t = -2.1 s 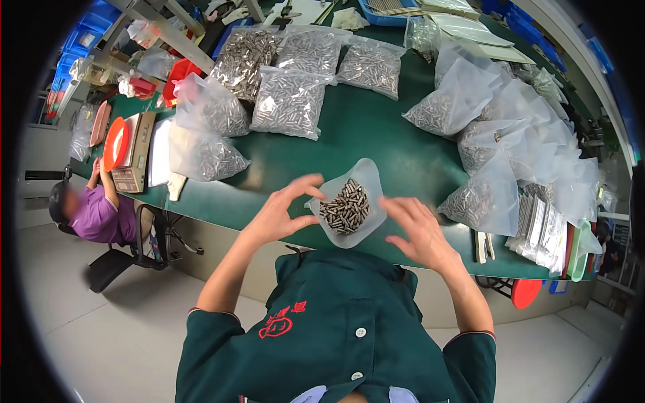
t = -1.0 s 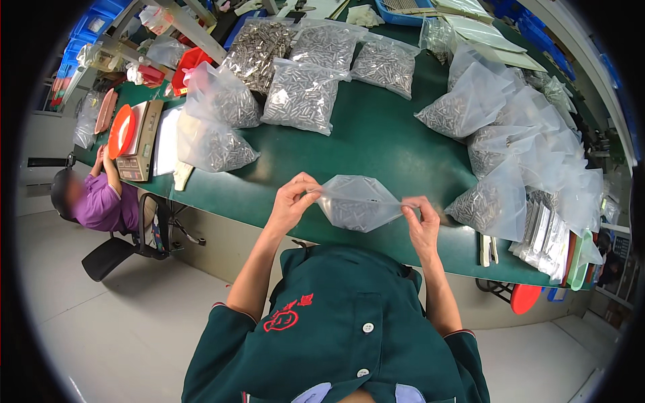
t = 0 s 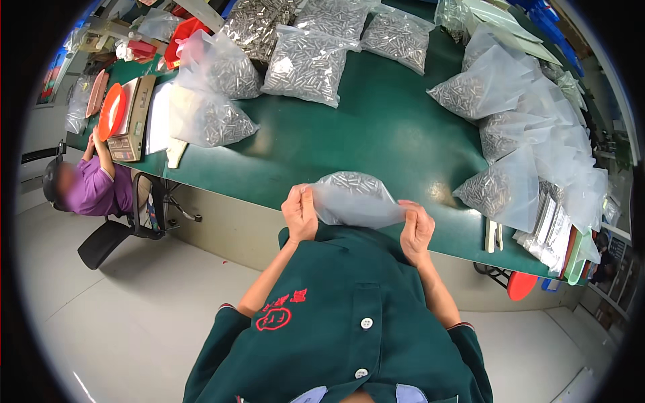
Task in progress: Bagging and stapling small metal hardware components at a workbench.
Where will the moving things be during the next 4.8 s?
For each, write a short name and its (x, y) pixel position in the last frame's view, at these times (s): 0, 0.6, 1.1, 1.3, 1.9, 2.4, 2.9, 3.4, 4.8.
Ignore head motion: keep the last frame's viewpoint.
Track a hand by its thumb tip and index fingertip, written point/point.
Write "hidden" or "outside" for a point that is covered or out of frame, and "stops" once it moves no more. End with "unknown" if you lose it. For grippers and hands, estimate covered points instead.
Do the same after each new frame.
left hand: (305, 190)/(312, 191) (312, 171)/(312, 186) (312, 174)/(312, 187) (312, 173)/(314, 185) (311, 178)/(317, 172) (313, 179)/(317, 169) (307, 178)/(308, 176) (316, 174)/(319, 175) (358, 199)/(347, 187)
right hand: (399, 210)/(395, 212) (393, 181)/(388, 194) (389, 185)/(384, 195) (390, 184)/(385, 195) (398, 188)/(400, 185) (394, 192)/(395, 184) (401, 191)/(406, 188) (387, 186)/(386, 187) (400, 189)/(394, 193)

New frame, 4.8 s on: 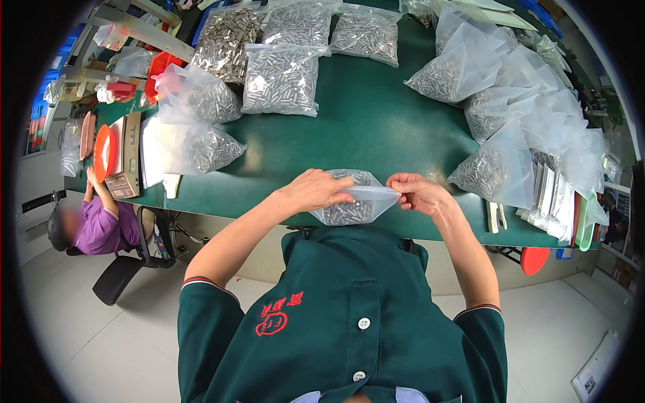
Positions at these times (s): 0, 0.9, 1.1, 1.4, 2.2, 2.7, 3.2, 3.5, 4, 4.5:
cream stapler: (495, 217) (495, 217) (495, 217) (495, 217) (495, 217) (495, 217) (490, 211) (492, 208) (472, 221) (390, 168)
left hand: (349, 201)/(337, 190) (341, 205)/(339, 196) (326, 206)/(326, 192) (321, 197)/(317, 191) (331, 190)/(331, 186) (344, 191)/(343, 192) (341, 192)/(339, 193) (346, 191)/(343, 192) (345, 191)/(344, 190) (347, 191)/(348, 188)
right hand: (389, 184)/(385, 188) (392, 194)/(394, 191) (391, 193)/(393, 191) (387, 192)/(388, 194) (388, 188)/(389, 192) (389, 188)/(388, 193) (475, 209)/(495, 206) (479, 211)/(500, 202) (486, 219)/(478, 203) (381, 164)/(374, 162)

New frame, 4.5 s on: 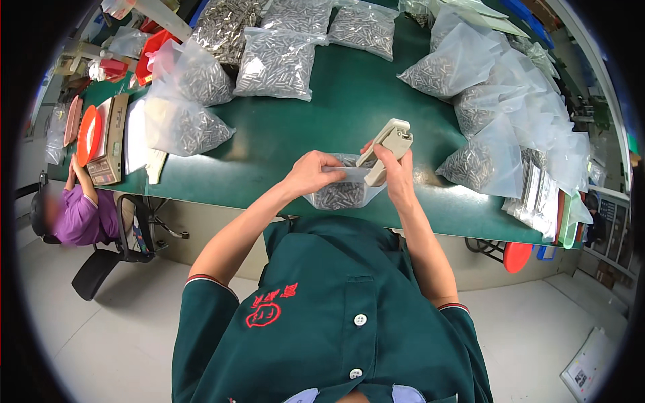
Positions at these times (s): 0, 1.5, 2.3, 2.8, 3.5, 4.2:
cream stapler: (386, 151) (393, 154) (365, 154) (363, 149) (325, 147) (316, 146)
left hand: (339, 177)/(339, 174) (343, 178)/(341, 173) (342, 177)/(342, 174) (342, 178)/(339, 174) (313, 172)/(310, 164) (297, 171)/(296, 163)
right hand: (376, 148)/(368, 146) (396, 131)/(388, 143) (365, 131)/(361, 142) (362, 124)/(359, 138) (330, 123)/(330, 133) (330, 120)/(327, 135)

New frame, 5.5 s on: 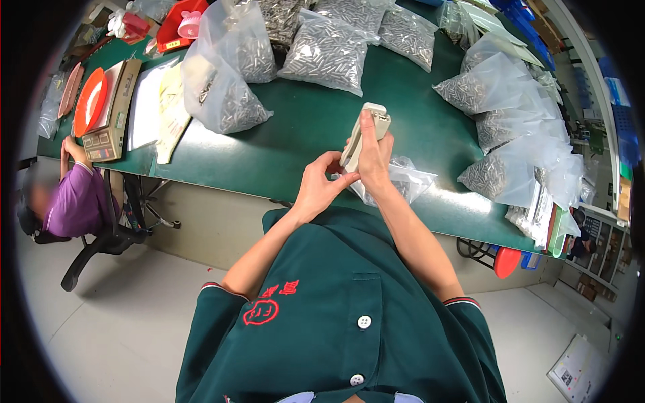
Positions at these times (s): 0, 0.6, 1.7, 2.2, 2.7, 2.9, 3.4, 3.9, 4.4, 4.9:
clear plastic bag of metal pins: (398, 181) (389, 180) (375, 129) (388, 157) (385, 161) (389, 159) (393, 146) (384, 155) (426, 79) (411, 25)
cream stapler: (365, 136) (460, 187) (467, 198) stops
left hand: (358, 179)/(345, 161) (354, 162)/(355, 165) (369, 125)/(332, 131) (368, 160)/(353, 159) (356, 129)/(356, 134) (332, 110)/(334, 116) (387, 156)/(377, 126) (366, 162)/(341, 181) (397, 78)/(374, 92) (388, 44)/(372, 33)
right hand: (366, 110)/(356, 125) (444, 186)/(461, 186) (382, 127)/(390, 132) (400, 161)/(405, 169) (389, 140)/(396, 142) (397, 132)/(405, 133) (402, 134)/(419, 123) (400, 138)/(403, 151) (450, 75)/(445, 88) (416, 30)/(427, 37)

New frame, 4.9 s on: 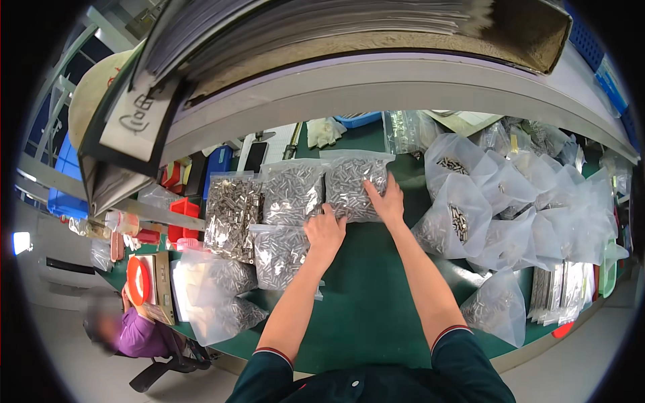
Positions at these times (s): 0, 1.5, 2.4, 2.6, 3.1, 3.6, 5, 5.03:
clear plastic bag of metal pins: (451, 220) (453, 223) (374, 351) (362, 363) (362, 361) (364, 355) (365, 361) (365, 361)
left hand: (342, 220)/(324, 215) (433, 226)/(449, 212) (323, 358)/(319, 359) (319, 369)/(315, 366) (335, 367)/(333, 348) (318, 353)/(324, 352) (325, 345)/(330, 350) (326, 344)/(330, 350)
right hand: (365, 185)/(385, 177) (483, 205)/(491, 201) (418, 352)/(424, 358) (403, 366)/(410, 370) (384, 375)/(388, 356) (404, 356)/(406, 355) (397, 343)/(398, 345) (397, 343)/(398, 345)

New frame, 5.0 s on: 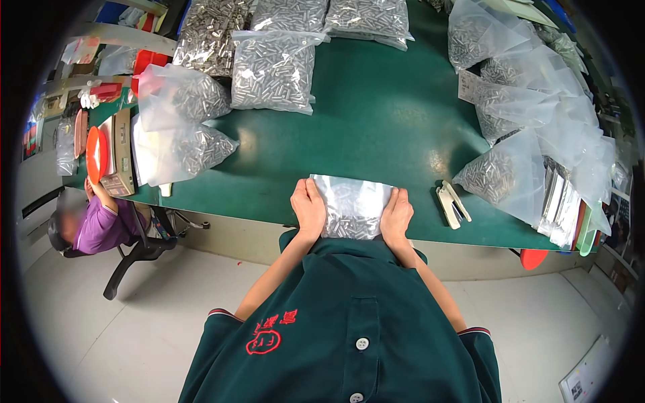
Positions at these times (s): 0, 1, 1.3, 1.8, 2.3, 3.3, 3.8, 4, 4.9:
left hand: (306, 180)/(310, 190) (300, 176)/(299, 172) (308, 182)/(312, 169) (302, 180)/(306, 167) (308, 182)/(312, 174) (305, 178)/(306, 180) (311, 179)/(311, 181) (308, 171)/(307, 174) (343, 193)/(337, 181)
right hand: (392, 190)/(391, 195) (403, 184)/(405, 177) (398, 195)/(397, 185) (396, 194)/(395, 183) (395, 194)/(394, 185) (397, 194)/(396, 193) (392, 188)/(389, 190) (402, 186)/(399, 188) (402, 193)/(398, 195)

